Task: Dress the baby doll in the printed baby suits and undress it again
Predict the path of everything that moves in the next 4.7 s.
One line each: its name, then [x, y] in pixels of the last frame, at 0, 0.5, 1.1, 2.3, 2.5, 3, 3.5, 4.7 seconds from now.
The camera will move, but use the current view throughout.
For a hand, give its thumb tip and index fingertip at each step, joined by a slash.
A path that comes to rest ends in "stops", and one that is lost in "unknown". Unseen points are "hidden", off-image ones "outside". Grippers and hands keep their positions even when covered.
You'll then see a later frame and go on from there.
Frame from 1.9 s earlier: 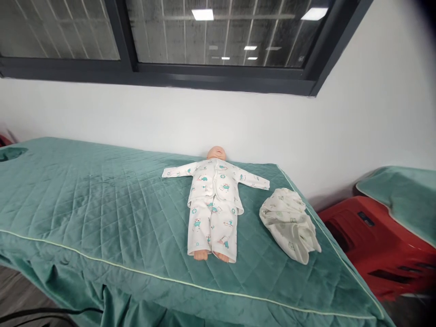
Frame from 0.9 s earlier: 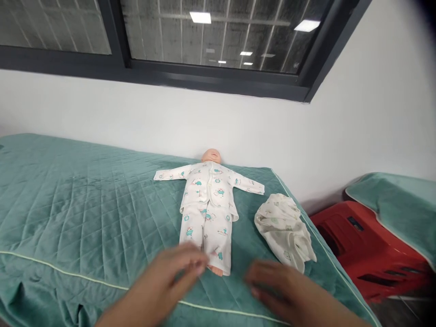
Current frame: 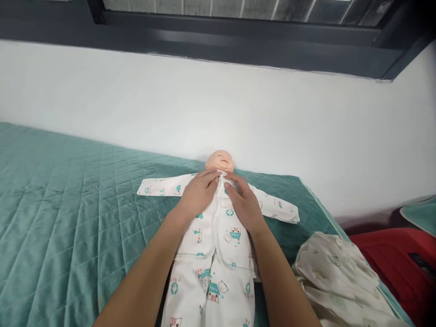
white baby shirt with teal print: [218, 213] [217, 212] [215, 211] [214, 209] [215, 207] [217, 206] [216, 208] [250, 206]
left hand: [217, 178]/[225, 173] [216, 178]/[225, 173] [218, 191]/[224, 194] [213, 225]/[218, 220] [214, 226]/[219, 219] [217, 226]/[220, 219] [216, 225]/[216, 221] [172, 176]/[179, 181]
right hand: [228, 183]/[225, 177] [226, 185]/[221, 177] [229, 217]/[227, 199] [219, 221]/[226, 198] [219, 222]/[227, 198] [220, 221]/[225, 200] [220, 221]/[217, 205] unknown

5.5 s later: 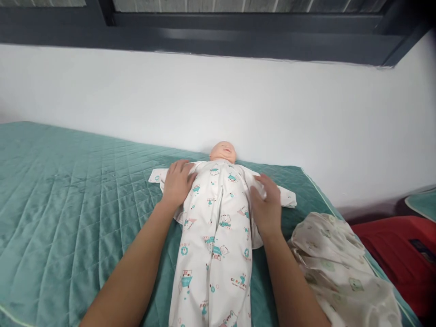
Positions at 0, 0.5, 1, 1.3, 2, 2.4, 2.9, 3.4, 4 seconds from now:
white baby shirt with teal print: [251, 186] [245, 184] [245, 186] [253, 193] [181, 196] [181, 197] [188, 196] stops
left hand: [191, 173]/[192, 165] [182, 168]/[183, 160] [178, 169]/[178, 167] [178, 168]/[179, 167] [179, 165]/[179, 165] [176, 168]/[179, 164] [171, 175]/[176, 173] [179, 174]/[182, 165] [181, 176]/[183, 169]
right hand: [256, 188]/[254, 178] [251, 195]/[243, 178] [251, 187]/[246, 173] [258, 187]/[254, 175] [186, 172]/[184, 167] [186, 174]/[185, 169] [199, 166]/[195, 162] [190, 173]/[187, 168] [251, 176]/[245, 170]

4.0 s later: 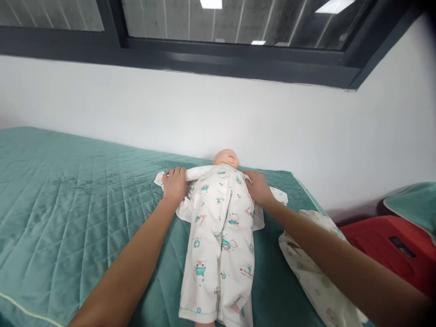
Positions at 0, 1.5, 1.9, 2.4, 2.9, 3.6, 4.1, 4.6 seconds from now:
baby doll: [221, 207] [221, 207] [215, 210] [211, 205] [207, 205] [205, 208] [216, 194] [216, 194]
white baby shirt with teal print: [190, 200] [262, 202] [265, 208] [263, 206] [259, 205] [257, 204] [256, 199] [257, 195]
white baby pants with teal print: [219, 241] [219, 241] [219, 241] [219, 241] [219, 241] [219, 241] [219, 241] [214, 226]
left hand: [184, 178]/[186, 172] [247, 182]/[248, 179] [253, 185]/[253, 180] [248, 193]/[253, 190] [247, 183]/[247, 181] [242, 181]/[245, 177] [198, 186]/[193, 177] unknown
right hand: [248, 179]/[242, 173] [258, 182]/[253, 178] [260, 182]/[254, 178] [265, 185]/[260, 181] [269, 188]/[261, 182] [273, 183]/[268, 179] [260, 177]/[257, 180] [239, 181]/[236, 182]

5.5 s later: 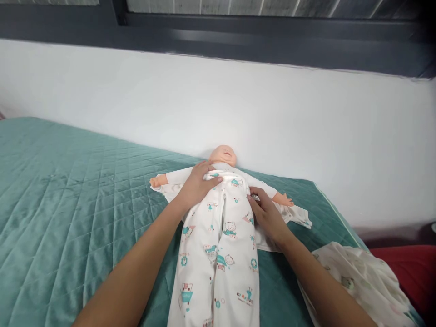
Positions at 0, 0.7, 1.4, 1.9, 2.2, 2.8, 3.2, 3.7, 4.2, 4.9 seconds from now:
white baby pants with teal print: [218, 250] [220, 258] [217, 279] [217, 284] [217, 284] [214, 287] [212, 282] [214, 288] [213, 299] [204, 314]
left hand: [221, 177]/[219, 171] [222, 185]/[227, 187] [201, 220]/[194, 221] [197, 223]/[192, 220] [193, 224]/[194, 219] [183, 227]/[191, 214] [181, 226]/[191, 213] [177, 241]/[188, 234] [175, 266]/[190, 247] outside/[177, 291]
right hand: [248, 195]/[245, 194] [230, 211]/[239, 187] [238, 211]/[242, 214] [247, 229]/[249, 231] [242, 232]/[249, 230] [236, 255]/[255, 256] [237, 247]/[256, 260] [239, 252]/[253, 256] [247, 304]/[265, 320] outside

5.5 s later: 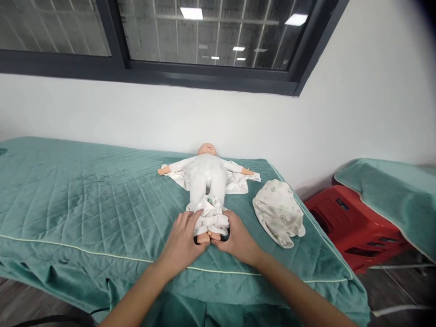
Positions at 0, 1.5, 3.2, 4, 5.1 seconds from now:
baby doll: [208, 179] hidden [169, 158] [125, 165] [125, 165]
white baby shirt with teal print: [233, 182] [233, 182] [233, 182] [215, 177] [216, 196]
white baby pants with teal print: [210, 219] [184, 189] [149, 201] [149, 201] [165, 207]
left hand: [203, 237]/[203, 211] [139, 137]/[121, 143] [162, 151]/[171, 159] [113, 165]/[113, 162] [204, 175]/[204, 159]
right hand: [213, 237]/[217, 216] [215, 135]/[224, 145] unknown

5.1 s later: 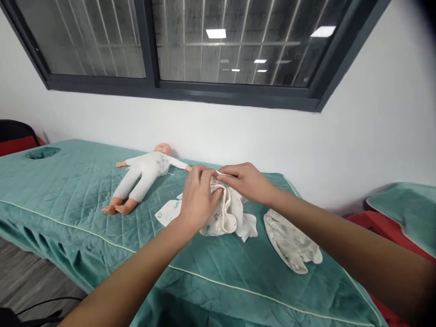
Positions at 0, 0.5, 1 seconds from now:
white baby shirt with teal print: [225, 207] [225, 205] [223, 225]
white baby pants with teal print: [178, 212] [217, 209] [215, 227]
left hand: [215, 186]/[216, 172] [218, 176]/[216, 176] [232, 234]/[239, 211]
right hand: [219, 174]/[217, 183] [222, 206]/[220, 192] [248, 211]/[228, 204]

